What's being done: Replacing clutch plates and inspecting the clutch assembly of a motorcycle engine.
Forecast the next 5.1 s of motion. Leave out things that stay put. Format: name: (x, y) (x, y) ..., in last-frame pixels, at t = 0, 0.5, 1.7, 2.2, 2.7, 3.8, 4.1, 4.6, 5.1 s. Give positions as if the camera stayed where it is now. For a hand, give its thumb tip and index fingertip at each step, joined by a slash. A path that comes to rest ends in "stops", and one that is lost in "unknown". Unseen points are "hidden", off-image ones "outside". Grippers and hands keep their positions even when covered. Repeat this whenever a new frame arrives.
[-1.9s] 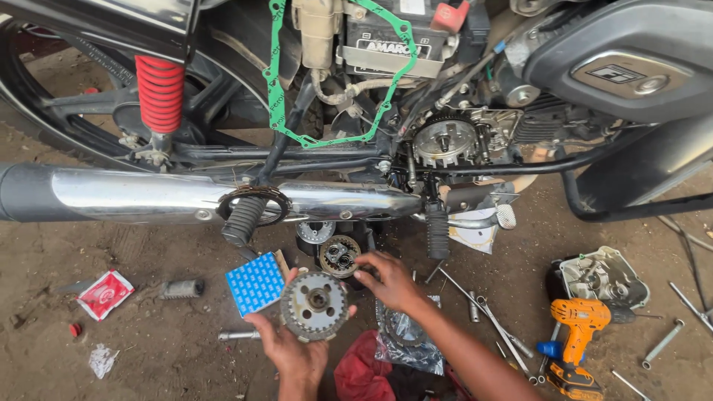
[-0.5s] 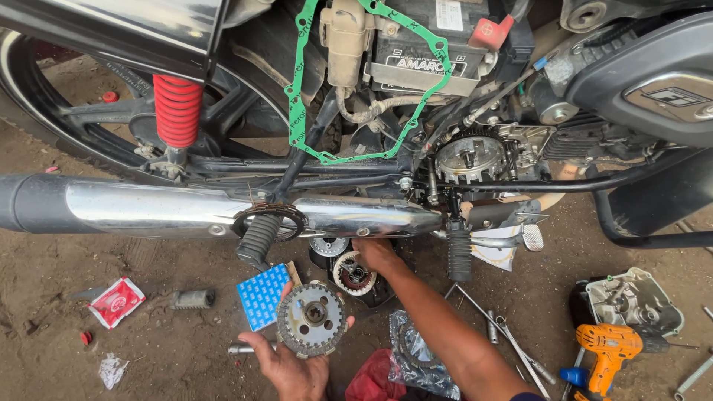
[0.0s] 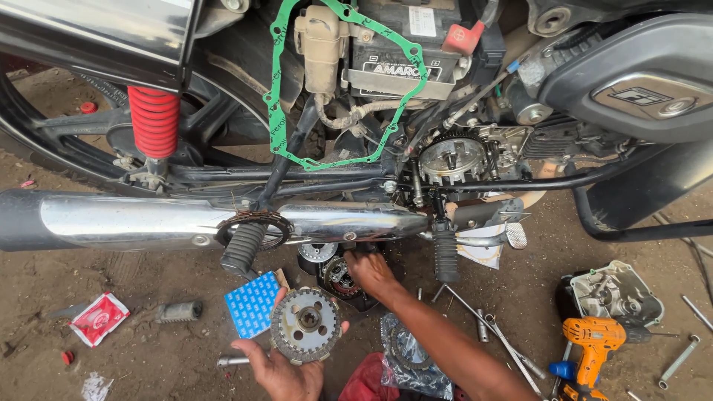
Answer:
splined clutch hub with plate stack: (305, 323) (307, 323) (426, 316) (429, 317) (428, 317) (418, 315) (368, 299) (374, 309) (390, 310)
clutch friction plate ring: (343, 275) (343, 272) (424, 315) (429, 319) (426, 317) (418, 316) (367, 300) (373, 310) (388, 311)
left hand: (231, 343)/(281, 293) (231, 342)/(283, 290) (352, 301)/(413, 275) (362, 301)/(414, 280) (361, 302)/(413, 275) (350, 302)/(407, 273) (303, 309)/(349, 260) (302, 311)/(353, 267) (320, 310)/(371, 267)
right hand: (357, 262)/(351, 257) (350, 262)/(350, 256) (429, 296)/(434, 272) (432, 377)/(429, 274) (429, 378)/(431, 274) (432, 376)/(437, 262) (409, 324)/(411, 303) (408, 365)/(411, 314) (400, 373)/(411, 315)

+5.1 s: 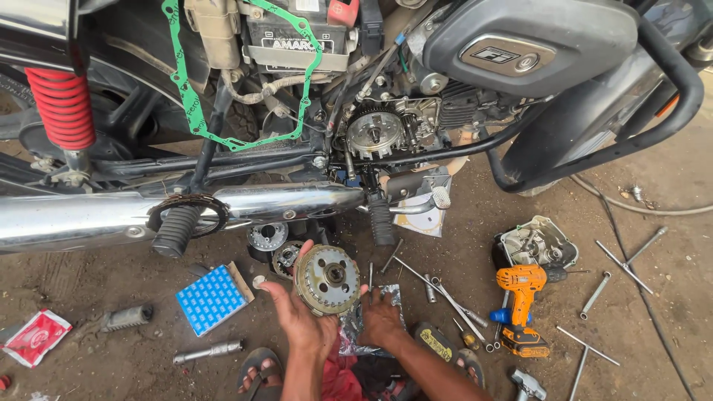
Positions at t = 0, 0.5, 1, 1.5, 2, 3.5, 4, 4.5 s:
splined clutch hub with plate stack: (329, 278) (332, 279) (319, 275) (344, 288) (326, 288) (239, 299) (329, 290) (339, 282)
steel clutch plate ring: (368, 316) (369, 317) (380, 293) (345, 286) (326, 288) (239, 300) hidden hidden
clutch friction plate ring: (290, 258) (290, 258) (290, 258) (290, 258) (290, 258) (311, 264) (329, 290) (339, 283)
left hand: (258, 285)/(310, 243) (261, 286)/(314, 245) (252, 285)/(300, 243) (282, 285)/(328, 258) (250, 292)/(306, 254) (169, 324)/(212, 276) (261, 292)/(315, 261) (273, 284)/(326, 249)
right hand: (360, 344)/(366, 291) (368, 337)/(373, 287) (394, 319)/(370, 248) (356, 333)/(334, 245) (338, 327)/(326, 234) (324, 248)/(323, 245) (327, 305)/(339, 254) (332, 325)/(357, 247)

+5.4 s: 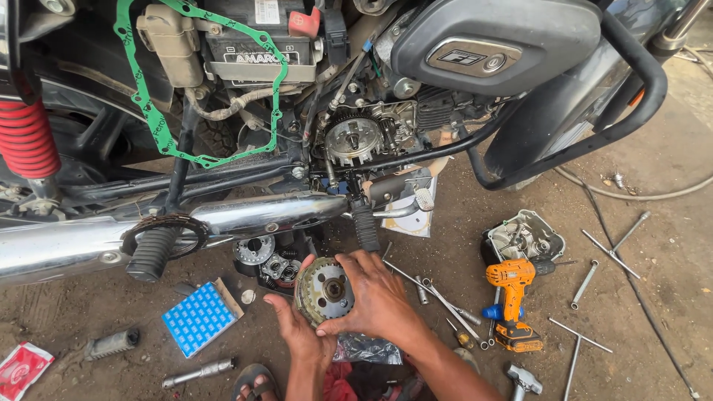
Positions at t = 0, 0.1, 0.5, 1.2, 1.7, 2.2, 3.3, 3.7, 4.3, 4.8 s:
left hand: (263, 297)/(311, 259) (264, 297)/(312, 259) (297, 290)/(315, 257) (308, 298)/(316, 259) (307, 299)/(316, 260) (305, 299)/(313, 260) (302, 300)/(314, 261) (264, 297)/(312, 262) (249, 306)/(304, 257) (247, 311)/(297, 259)
right hand: (325, 340)/(342, 255) (327, 341)/(341, 254) (329, 344)/(341, 256) (333, 346)/(337, 256) (332, 347)/(341, 256) (328, 349)/(336, 257) (332, 351)/(331, 258) (321, 357)/(313, 269) (322, 356)/(327, 309) (309, 355)/(316, 320)

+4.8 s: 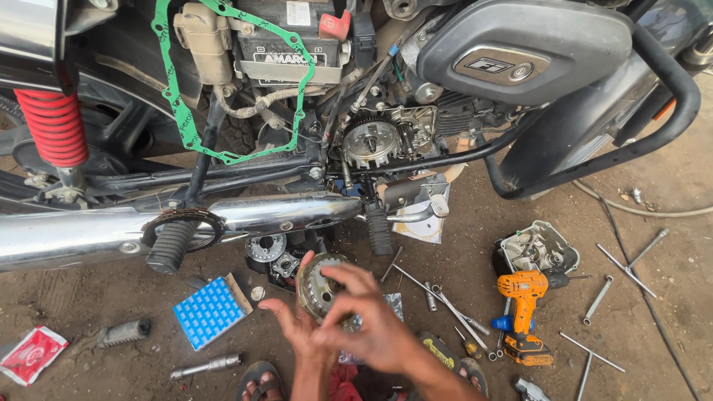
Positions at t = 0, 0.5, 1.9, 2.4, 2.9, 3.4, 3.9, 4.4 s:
splined clutch hub with plate stack: (329, 287) (302, 288) (327, 302) (325, 310) (242, 323) (222, 324) (230, 319) (275, 307)
clutch friction plate ring: (329, 287) (302, 289) hidden hidden hidden hidden hidden hidden
steel clutch plate ring: hidden (375, 328) (325, 302) (323, 311) (242, 323) (222, 324) (230, 319) (275, 307)
silver clutch pressure plate with posts: (265, 246) (265, 246) (265, 246) (265, 246) (265, 246) (265, 246) (263, 247) (322, 270)
left hand: (259, 304)/(309, 256) (227, 314)/(279, 260) (250, 305)/(313, 268) (252, 307)/(313, 276) (163, 356)/(219, 297) (138, 366)/(195, 302) (150, 356)/(201, 298) (201, 326)/(249, 277)
right hand: (319, 351)/(326, 317) (357, 324)/(371, 303) (339, 349)/(321, 256) (342, 359)/(314, 263) (296, 282)/(299, 269) (276, 245)/(290, 237) (279, 242)/(281, 244) (341, 278)/(337, 269)

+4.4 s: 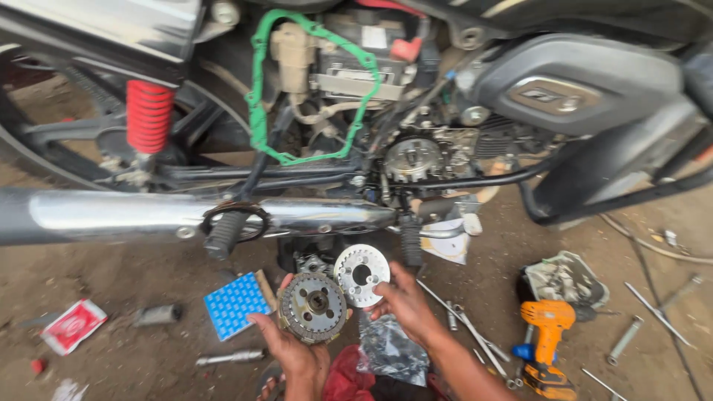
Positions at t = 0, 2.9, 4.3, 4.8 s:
splined clutch hub with plate stack: (313, 306) (460, 324) (498, 319) (494, 330)
silver clutch pressure plate with posts: (362, 275) outside (632, 363) (658, 319)
left hand: (245, 317)/(290, 275) (388, 315)/(450, 306) (429, 298)/(468, 273) (494, 321)/(468, 268)
right hand: (376, 286)/(372, 276) outside/(570, 263) outside/(540, 320) (697, 370)/(534, 302)

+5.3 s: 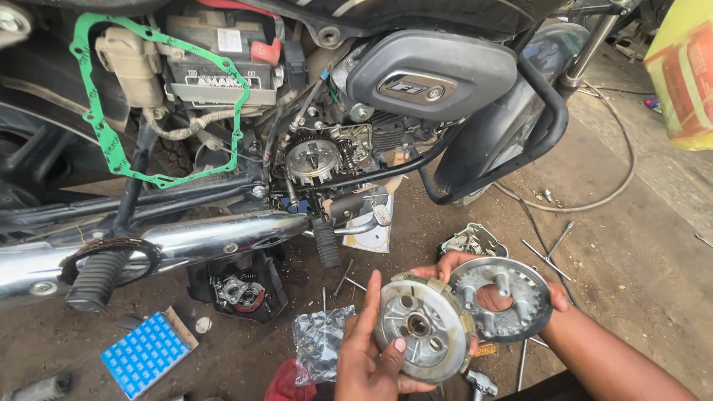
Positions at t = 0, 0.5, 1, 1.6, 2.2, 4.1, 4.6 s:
splined clutch hub with plate stack: (423, 329) (429, 327) (430, 326) (386, 317) (367, 337) hidden (406, 344)
silver clutch pressure plate with posts: (499, 299) (507, 298) (504, 298) (485, 291) (493, 277) (431, 357) (417, 342)
left hand: (403, 336)/(375, 272) (396, 354)/(374, 274) (421, 361)/(380, 277) (405, 361)/(349, 269) (346, 291)/(387, 279) unknown
right hand: (557, 305)/(444, 275) (564, 304)/(449, 275) (541, 306)/(442, 275) (553, 295)/(427, 266) (565, 269)/(428, 249) outside/(382, 329) outside/(394, 304)

